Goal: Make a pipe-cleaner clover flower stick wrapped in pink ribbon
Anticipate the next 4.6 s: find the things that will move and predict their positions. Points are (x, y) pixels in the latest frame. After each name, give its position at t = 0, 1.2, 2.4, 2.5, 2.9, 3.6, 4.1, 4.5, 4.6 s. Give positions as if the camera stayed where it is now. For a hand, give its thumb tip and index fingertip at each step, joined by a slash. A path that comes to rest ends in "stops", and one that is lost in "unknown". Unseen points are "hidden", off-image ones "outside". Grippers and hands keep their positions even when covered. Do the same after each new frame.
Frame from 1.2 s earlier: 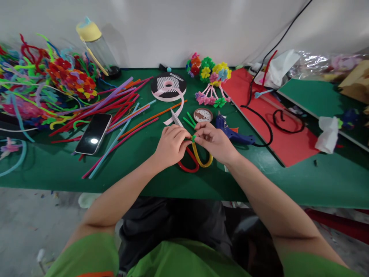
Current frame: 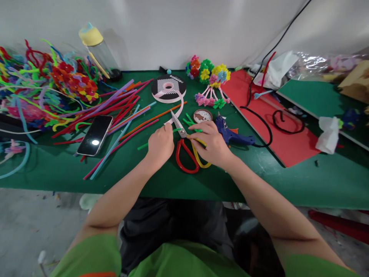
green pipe-cleaner clover leaf: (164, 137) (188, 130) (188, 136) (189, 136) (191, 132) (191, 138) stops
left hand: (169, 133)/(171, 132) (182, 136)/(188, 133) (184, 134)/(190, 134) (184, 134)/(190, 133) (184, 135)/(188, 132) (189, 142)/(192, 138) (190, 142)/(192, 139) stops
right hand: (194, 139)/(188, 139) (198, 134)/(190, 130) (193, 141)/(188, 145) (193, 141)/(189, 143) (197, 134)/(193, 139) stops

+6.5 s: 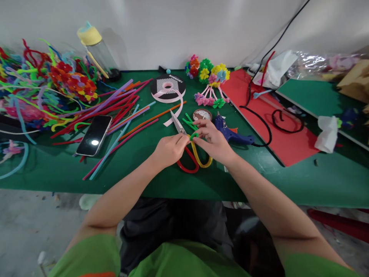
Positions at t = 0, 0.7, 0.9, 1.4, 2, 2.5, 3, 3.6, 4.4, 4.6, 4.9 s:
green pipe-cleaner clover leaf: (192, 137) (190, 142) (185, 147) (191, 136) (192, 139) (191, 144) (190, 139) (192, 140) (193, 137) (188, 153) (187, 153)

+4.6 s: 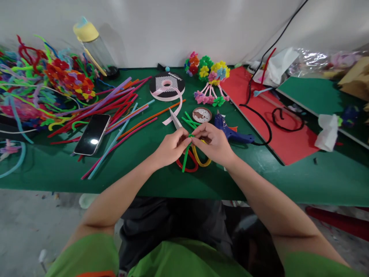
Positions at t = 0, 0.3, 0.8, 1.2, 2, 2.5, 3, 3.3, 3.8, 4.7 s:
green pipe-cleaner clover leaf: (187, 152) (186, 152) (189, 154) (186, 153) (184, 153) (182, 152) (186, 153) (185, 154) (183, 156) (189, 140)
right hand: (191, 139)/(194, 135) (191, 140)/(192, 135) (191, 140)/(189, 138) (191, 139)/(190, 138) (191, 141)/(191, 138) (190, 141)/(191, 138) (190, 141)/(190, 141) (191, 140)/(190, 143) (192, 141)/(190, 144) (193, 137)/(193, 140)

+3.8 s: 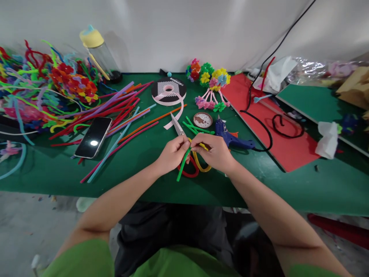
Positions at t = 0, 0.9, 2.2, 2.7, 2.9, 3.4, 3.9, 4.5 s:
green pipe-cleaner clover leaf: (184, 162) (190, 145) (192, 142) (193, 143) (193, 143) (191, 145) (188, 139) (198, 135)
left hand: (191, 141)/(188, 150) (191, 148)/(188, 151) (190, 145)/(188, 148) (191, 146)/(189, 149) (191, 145)/(190, 148) (190, 148)/(189, 148) (188, 141)/(187, 136) (179, 139)/(181, 133)
right hand: (193, 146)/(191, 149) (194, 142)/(194, 146) (192, 142)/(193, 144) (192, 145)/(193, 148) (194, 140)/(195, 145) (190, 146)/(193, 147) (193, 140)/(194, 142) (206, 132)/(199, 132)

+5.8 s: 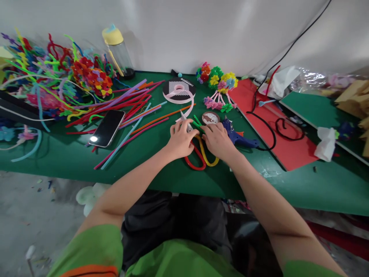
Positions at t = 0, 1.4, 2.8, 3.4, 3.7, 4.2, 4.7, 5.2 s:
green pipe-cleaner clover leaf: (198, 121) (218, 127) (212, 127) (211, 134) (207, 133) (207, 130) (209, 131) (208, 134)
green pipe-cleaner clover leaf: (196, 125) (208, 127) (208, 135) (200, 128) stops
green pipe-cleaner clover leaf: hidden (209, 127) (207, 143) (204, 150) stops
left hand: (188, 143)/(197, 135) (194, 135)/(195, 140) (198, 134)/(195, 135) (199, 136)/(199, 133) (201, 139)/(202, 140) (202, 135)/(201, 134) (201, 134)/(204, 135) (201, 136)/(203, 138)
right hand: (204, 135)/(200, 128) (215, 127)/(211, 123) (212, 127)/(210, 129) (213, 128)/(217, 118) (210, 132)/(208, 127) (214, 127)/(214, 123) (213, 130)/(216, 131) (213, 132)/(210, 127)

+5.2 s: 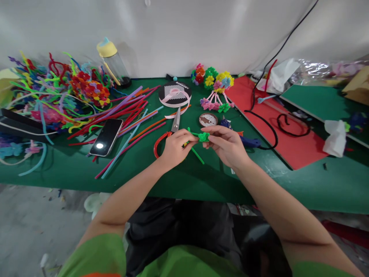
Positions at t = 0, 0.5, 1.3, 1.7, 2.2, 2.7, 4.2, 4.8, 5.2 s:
green pipe-cleaner clover leaf: (201, 138) (197, 142) (198, 138) (193, 132) (192, 132) (191, 131) (196, 139) (196, 141) (189, 132)
green pipe-cleaner clover leaf: (205, 137) (200, 142) (202, 138) (197, 132) (196, 131) (195, 130) (198, 137) (199, 139) (191, 130)
green pipe-cleaner clover leaf: (193, 133) (193, 133) (193, 133) (195, 141) (197, 148) (196, 144) (203, 152) (197, 152) (189, 143)
left hand: (196, 140)/(198, 142) (197, 144)/(199, 145) (197, 141)/(197, 144) (194, 137)/(194, 137) (194, 137)/(194, 136) (194, 136)/(192, 135) (201, 145)/(197, 146) (202, 147)/(199, 146) (195, 133)/(192, 135)
right hand: (207, 136)/(204, 131) (200, 140)/(199, 139) (206, 133)/(202, 136) (201, 143)/(194, 140) (206, 147)/(195, 139) (197, 149)/(197, 150) (207, 139)/(204, 142) (208, 138)/(205, 140) (196, 150)/(186, 143)

